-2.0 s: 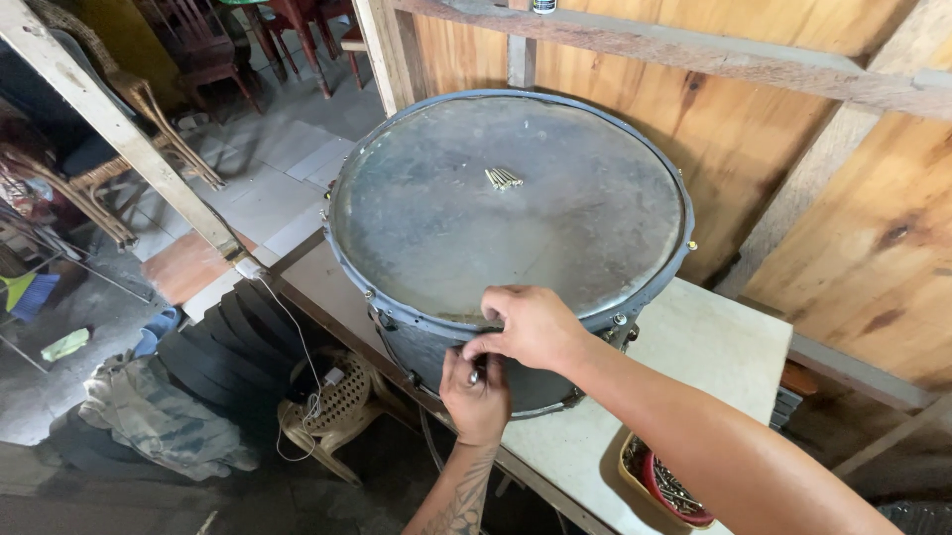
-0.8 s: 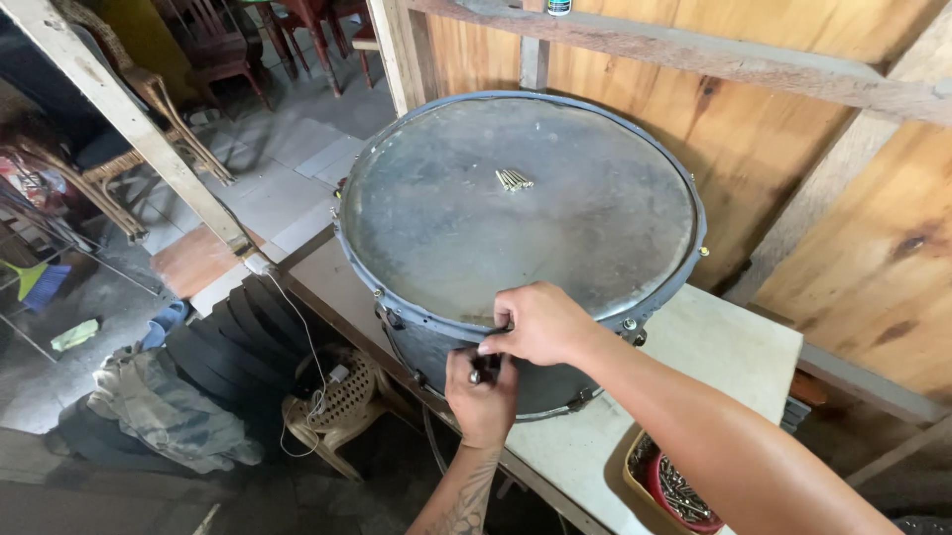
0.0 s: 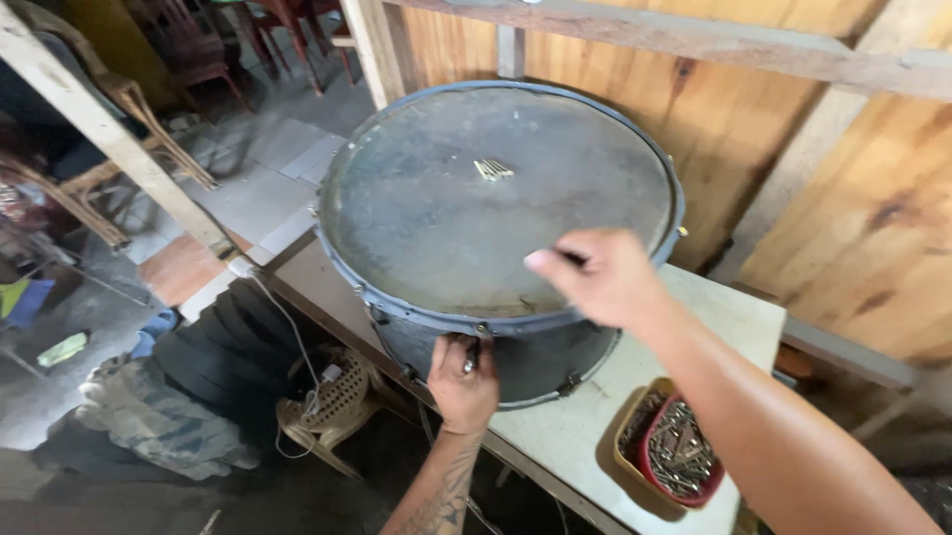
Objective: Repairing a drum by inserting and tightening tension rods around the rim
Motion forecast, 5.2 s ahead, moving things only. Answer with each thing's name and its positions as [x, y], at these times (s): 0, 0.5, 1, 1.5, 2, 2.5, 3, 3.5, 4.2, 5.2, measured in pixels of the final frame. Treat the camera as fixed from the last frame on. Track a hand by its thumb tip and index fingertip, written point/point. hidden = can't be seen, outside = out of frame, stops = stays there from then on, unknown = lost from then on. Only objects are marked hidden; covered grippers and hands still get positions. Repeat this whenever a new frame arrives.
red tub of bolts: [681, 450] [681, 450] [681, 450] [681, 450] [682, 446] [680, 432] [677, 422] [666, 420] stops
yellow plastic tub: [647, 431] [647, 431] [647, 431] [647, 431] [647, 431] [675, 393] [688, 390] [679, 388] stops
right hand: [536, 256]/[567, 277] [708, 446]/[705, 440] [687, 439]/[677, 435] [692, 448]/[680, 442] [708, 437]/[694, 425] [671, 474]/[696, 468] [664, 427]/[644, 410] [657, 414]/[656, 413] [644, 401]/[650, 417] [515, 377]/[528, 385]

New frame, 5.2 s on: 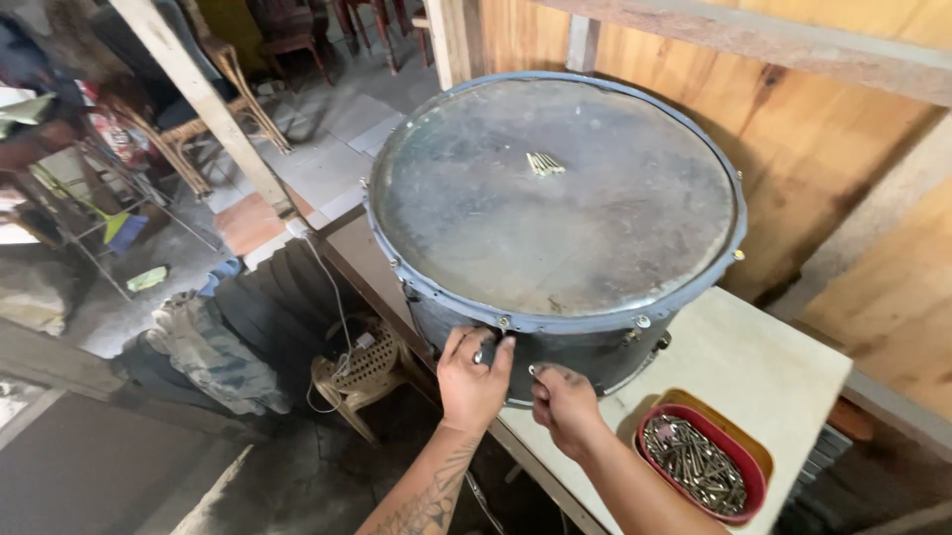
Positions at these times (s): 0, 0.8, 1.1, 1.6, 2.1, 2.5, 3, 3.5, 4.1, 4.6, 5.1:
small metal wrench: [479, 358] [469, 343] [476, 347] [482, 345] [483, 347] [490, 351] [485, 348] [488, 347] [484, 354] [456, 351] [467, 356]
metal tension rod: [534, 372] [510, 347] hidden hidden hidden hidden hidden hidden hidden hidden [506, 379]
left hand: [507, 339]/[493, 336] [496, 335]/[493, 335] [496, 337]/[496, 333] [507, 330]/[494, 340] [504, 331]/[496, 342] [502, 333]/[498, 340] [506, 331]/[497, 336] [504, 333]/[495, 340] [506, 334]/[504, 341] [481, 344]/[482, 337] [493, 348]/[494, 344]
right hand: [536, 373]/[548, 384] [515, 346]/[525, 367] [511, 340]/[524, 366] [513, 345]/[527, 369] [512, 342]/[506, 342] [512, 347]/[515, 358] [523, 348]/[526, 372] [525, 360]/[526, 370] [530, 368]/[518, 365] [534, 373]/[506, 344] [527, 378]/[500, 344]

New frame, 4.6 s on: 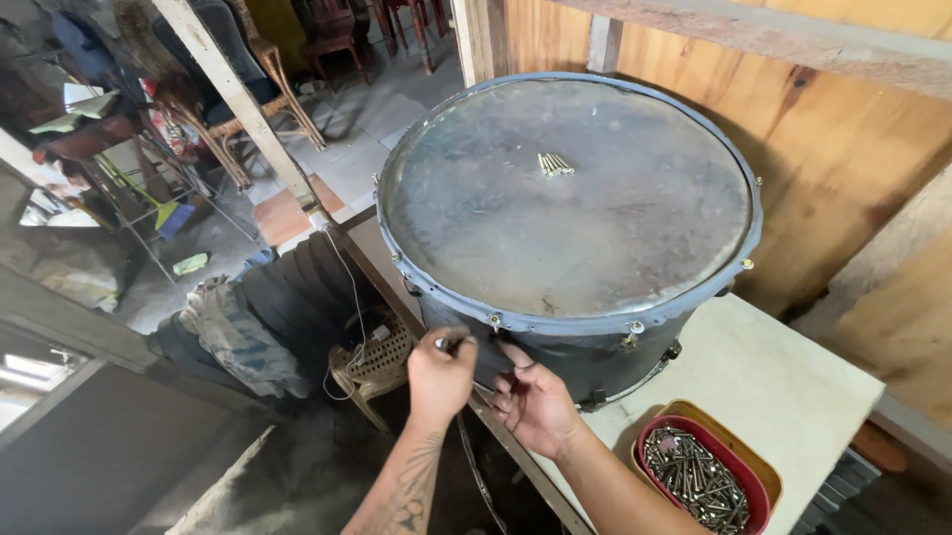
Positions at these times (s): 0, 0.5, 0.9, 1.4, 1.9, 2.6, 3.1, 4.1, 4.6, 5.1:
small metal wrench: [442, 346] [453, 352] [466, 369] [470, 362] [468, 360] [412, 430] [468, 441] [459, 472] [452, 442] [469, 350]
metal tension rod: hidden [491, 377] [494, 371] [498, 366] [499, 370] [618, 393] hidden hidden hidden hidden
left hand: [467, 341]/[470, 334] [478, 345]/[481, 342] [500, 344]/[494, 341] [504, 345]/[496, 342] [502, 346]/[496, 342] [429, 398]/[433, 394] [494, 425]/[491, 428] [490, 452]/[486, 455] [471, 443]/[472, 445] [492, 342]/[489, 340]
right hand: [518, 373]/[495, 343] [511, 378]/[490, 342] [508, 369]/[501, 346] [512, 373]/[502, 355] [513, 373]/[506, 350] [631, 412]/[621, 396] [692, 464]/[677, 453] [671, 449]/[661, 450] [670, 444]/[669, 435] [520, 351]/[516, 355]

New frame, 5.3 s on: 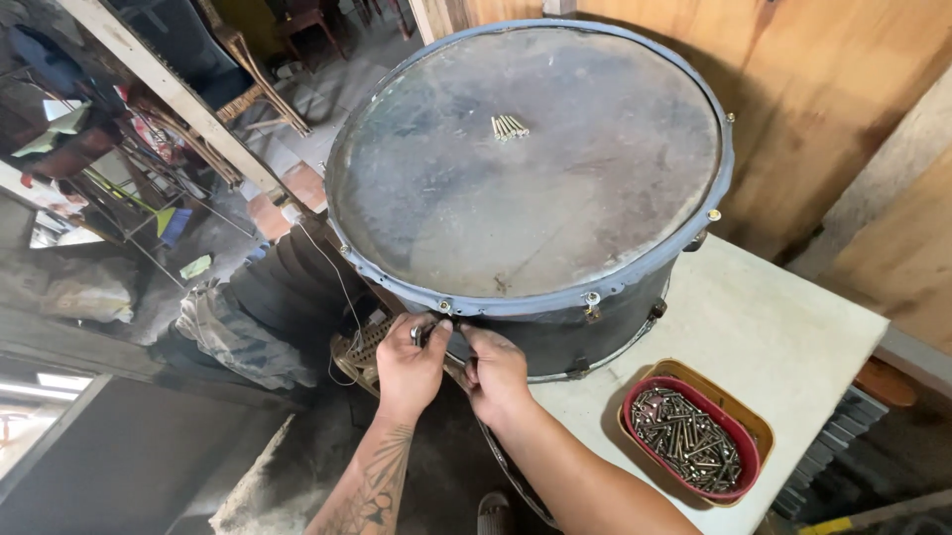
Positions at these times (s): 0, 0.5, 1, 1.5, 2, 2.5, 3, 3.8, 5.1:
small metal wrench: [418, 337] [421, 353] [428, 354] [417, 334] [416, 334] [420, 337] [422, 340] [420, 335] [427, 342]
left hand: [444, 322]/[440, 326] [441, 323]/[422, 347] [455, 331]/[447, 332] [445, 328]/[445, 331] [451, 319]/[444, 332] [450, 318]/[440, 328] [458, 318]/[440, 323] [452, 319]/[440, 333] [445, 319]/[443, 334]
right hand: [462, 326]/[465, 342] [464, 343]/[457, 333] [464, 337]/[460, 331] [469, 343]/[465, 338] [460, 345]/[448, 337] [463, 348]/[450, 345] [463, 344]/[462, 354] [469, 350]/[454, 333] [471, 353]/[453, 339]

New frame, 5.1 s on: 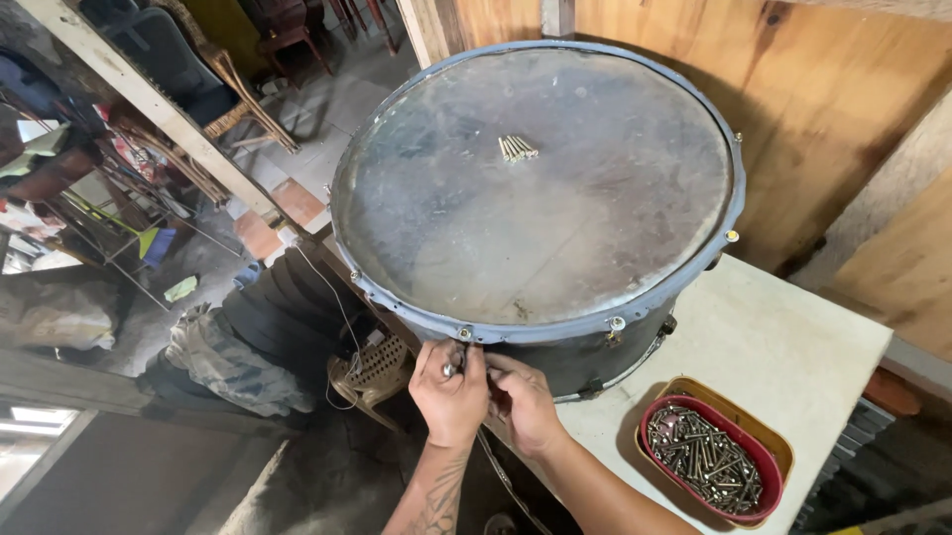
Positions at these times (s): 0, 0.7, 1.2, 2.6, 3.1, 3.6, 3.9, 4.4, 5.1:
right hand: [491, 378]/[472, 364] [494, 360]/[500, 382] [498, 367]/[497, 380] [497, 368]/[494, 382] [497, 368]/[501, 387] [495, 367]/[496, 378] [495, 371]/[473, 356] [492, 372]/[468, 356] [489, 373]/[470, 370]

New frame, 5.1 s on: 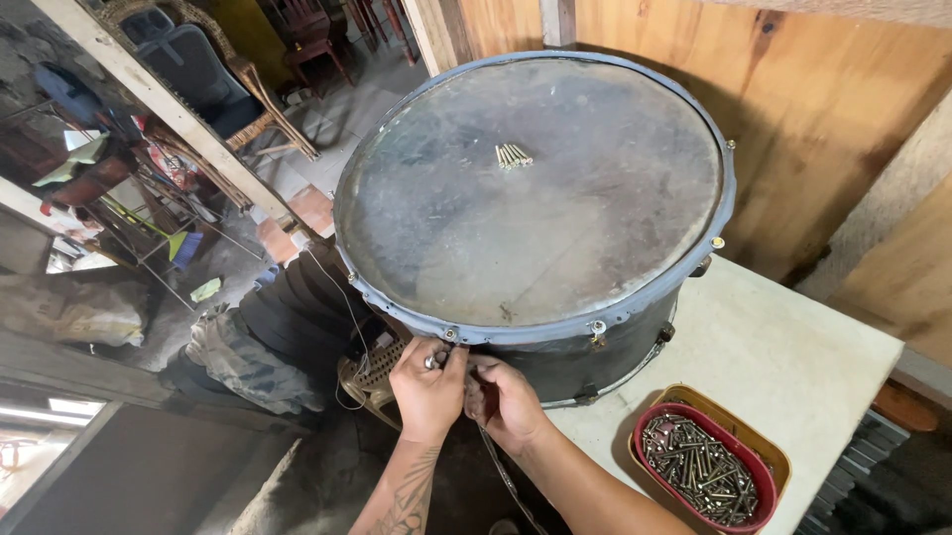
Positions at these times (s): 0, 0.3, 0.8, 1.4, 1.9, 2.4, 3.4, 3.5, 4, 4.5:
right hand: [478, 372]/[460, 369] [477, 374]/[473, 383] [479, 375]/[460, 360] [484, 370]/[482, 382] [478, 377]/[459, 369] [483, 374]/[467, 357] stops

